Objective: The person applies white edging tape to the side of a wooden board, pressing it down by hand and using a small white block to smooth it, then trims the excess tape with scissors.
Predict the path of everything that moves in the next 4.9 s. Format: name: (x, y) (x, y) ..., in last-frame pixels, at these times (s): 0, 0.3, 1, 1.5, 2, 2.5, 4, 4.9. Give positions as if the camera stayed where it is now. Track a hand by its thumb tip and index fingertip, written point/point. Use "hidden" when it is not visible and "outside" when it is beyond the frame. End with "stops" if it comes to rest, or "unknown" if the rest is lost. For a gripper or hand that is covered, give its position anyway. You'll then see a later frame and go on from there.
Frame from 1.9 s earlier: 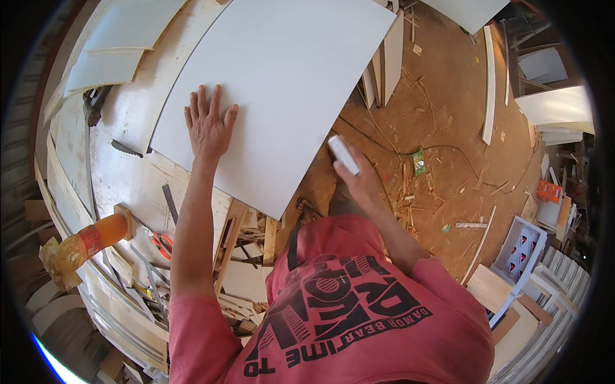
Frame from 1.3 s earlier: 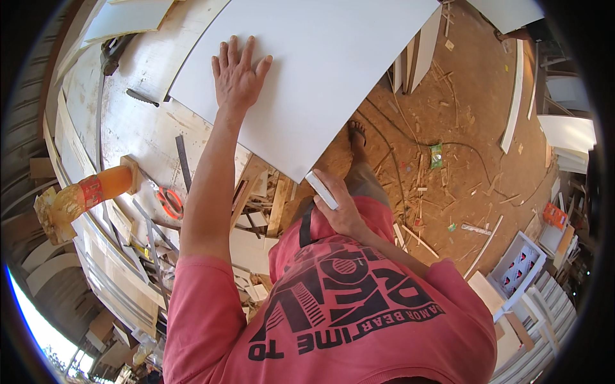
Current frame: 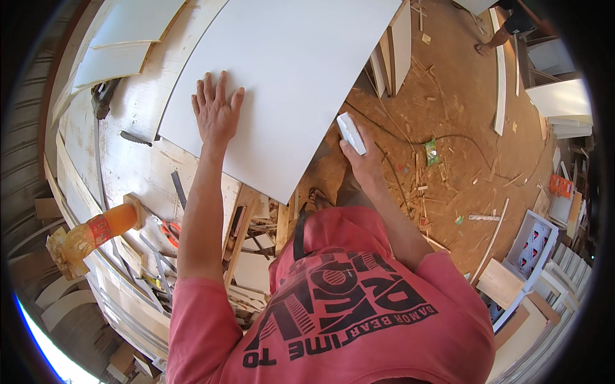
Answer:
large white laminated board: (276, 82) (276, 82) (276, 82) (276, 82) (276, 82) (276, 82) (281, 73) (271, 32)
small white block: (352, 133) (318, 199) (403, 38) (404, 32) (398, 51) (323, 186) (195, 224) (195, 224)
left hand: (241, 91)/(223, 73) (243, 88)/(225, 70) (238, 91)/(219, 79) (252, 82)/(223, 74) unknown
right hand: (342, 151)/(346, 126) (313, 209)/(311, 182) (394, 45)/(401, 36) (396, 40)/(402, 30) (390, 62)/(397, 50) (326, 192)/(317, 166) outside/(372, 5) (404, 72)/(387, 71)

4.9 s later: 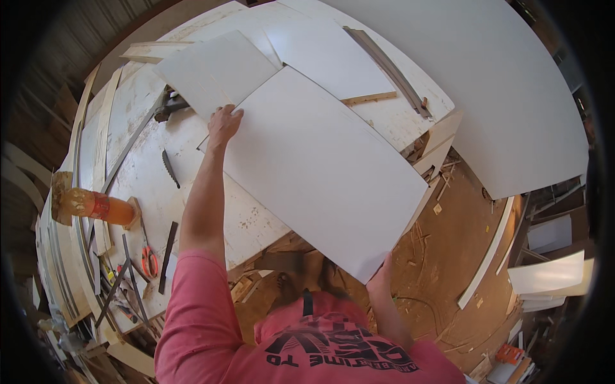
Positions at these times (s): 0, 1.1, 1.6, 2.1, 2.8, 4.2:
thin edging tape strip: hidden (114, 264) (123, 298) (141, 287) (213, 277) (170, 324)
orange-handled scissors: (148, 257) (148, 257) (148, 257) (148, 257) (148, 257) (157, 240)
left hand: (236, 112)/(229, 107) (136, 300)/(129, 297) (116, 292)/(119, 288) (128, 289)/(130, 282) (207, 276)/(206, 270) (191, 356)/(188, 346)
right hand: (390, 251)/(379, 243) (414, 242)/(419, 238) (410, 240)/(420, 225) (396, 234)/(405, 217) (262, 289)/(254, 272) (165, 251)/(156, 238)

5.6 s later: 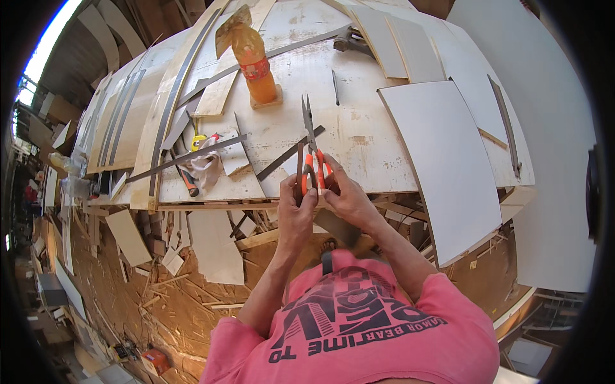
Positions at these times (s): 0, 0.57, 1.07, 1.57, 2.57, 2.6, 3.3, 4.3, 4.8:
large white laminated board: (447, 163) (447, 163) (447, 163) (447, 163) (447, 163) (447, 163) (447, 163) (447, 163) (448, 180)
thin edging tape strip: (300, 173) (339, 183) (277, 246) (270, 240) (269, 238) (269, 237) (318, 238) (484, 274) (463, 267)
orange-handled scissors: (313, 158) (361, 170) (375, 227) (374, 226) (374, 219) (374, 214) (352, 158) (350, 168) (350, 168)
left hand: (313, 188)/(302, 174) (349, 194)/(344, 174) (337, 205)/(329, 194) (336, 209)/(326, 199) (332, 208)/(323, 203) (330, 208)/(321, 203) (333, 199)/(338, 191) (427, 247)/(419, 234) (424, 244)/(419, 240)
right hand: (325, 191)/(330, 154) (353, 183)/(353, 161) (364, 241)/(365, 215) (362, 239)/(362, 215) (363, 227)/(367, 219) (363, 224)/(368, 213) (347, 176)/(349, 166) (485, 250)/(483, 248) (458, 268)/(456, 268)

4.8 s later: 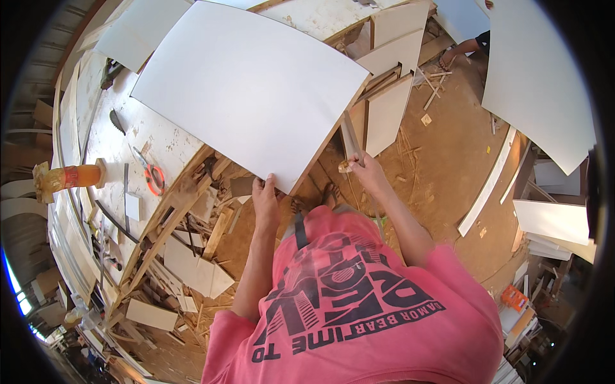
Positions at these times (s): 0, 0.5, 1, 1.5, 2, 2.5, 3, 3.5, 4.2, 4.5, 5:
large white laminated board: (252, 88) (240, 103) (252, 110) stops
thin edging tape strip: (358, 158) (344, 181) (306, 191) (299, 176) (300, 173) (320, 168) (322, 155) (321, 155) (317, 158) stops
left hand: (270, 175)/(270, 171) (248, 192)/(252, 184) (286, 212)/(290, 205) (271, 203)/(278, 196) (268, 202)/(273, 193) (268, 203)/(272, 194) (270, 202)/(271, 194) (270, 203)/(270, 194) (268, 210)/(262, 209) stops
right hand: (350, 164)/(351, 163) (353, 184)/(348, 179) (324, 186)/(320, 183) (309, 178)/(316, 174) (308, 171)/(310, 169) (334, 165)/(329, 157) (341, 144)/(338, 143) stops

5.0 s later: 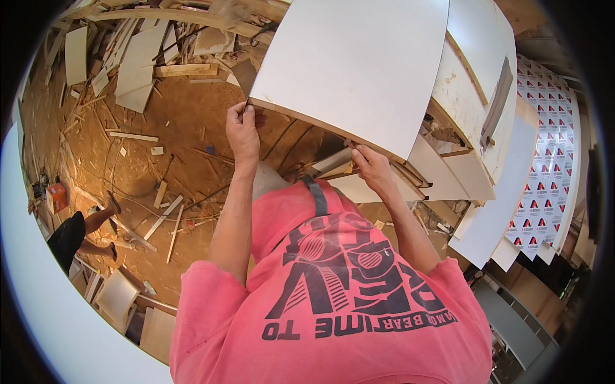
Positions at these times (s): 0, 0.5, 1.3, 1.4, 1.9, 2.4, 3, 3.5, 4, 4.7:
thin edging tape strip: (332, 132) (332, 132) (344, 132) (346, 133) (351, 135) (354, 136) (352, 135) (354, 136) (358, 137) (361, 138)
left hand: (252, 108)/(245, 101) (314, 126)/(317, 125) (308, 124)/(308, 125) (307, 124)/(307, 125) (305, 124)/(307, 124) stops
right hand: (355, 152)/(354, 153) (355, 151)/(354, 152) (392, 171)/(392, 169) (393, 170)/(392, 168) (391, 167)/(391, 172) (390, 168)/(388, 172) (388, 170)/(388, 175) (391, 166)/(389, 170) (390, 165)/(389, 169) (397, 165)/(397, 161)

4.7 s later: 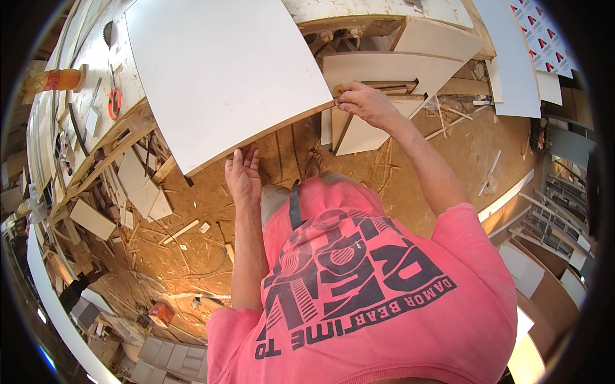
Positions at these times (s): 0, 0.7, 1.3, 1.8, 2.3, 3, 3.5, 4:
small white block: (92, 121) (92, 121) (92, 121) (92, 121) (87, 122) (232, 159) (325, 139) (306, 132)
thin edging tape strip: (259, 134) (254, 138) (244, 144) stops
left hand: (236, 150)/(238, 147) (238, 148)/(241, 145) (184, 192)/(188, 191) (110, 125)/(97, 114) (102, 118)/(91, 107) (247, 173)/(246, 121) (228, 58)/(228, 33) (221, 55)/(222, 30)
right hand: (342, 105)/(342, 101) (360, 92)/(362, 96) (373, 186)/(374, 184) (346, 229)/(348, 232) (290, 229)/(300, 221) (242, 171)/(267, 123) (343, 130)/(330, 124) (327, 123)/(318, 122)

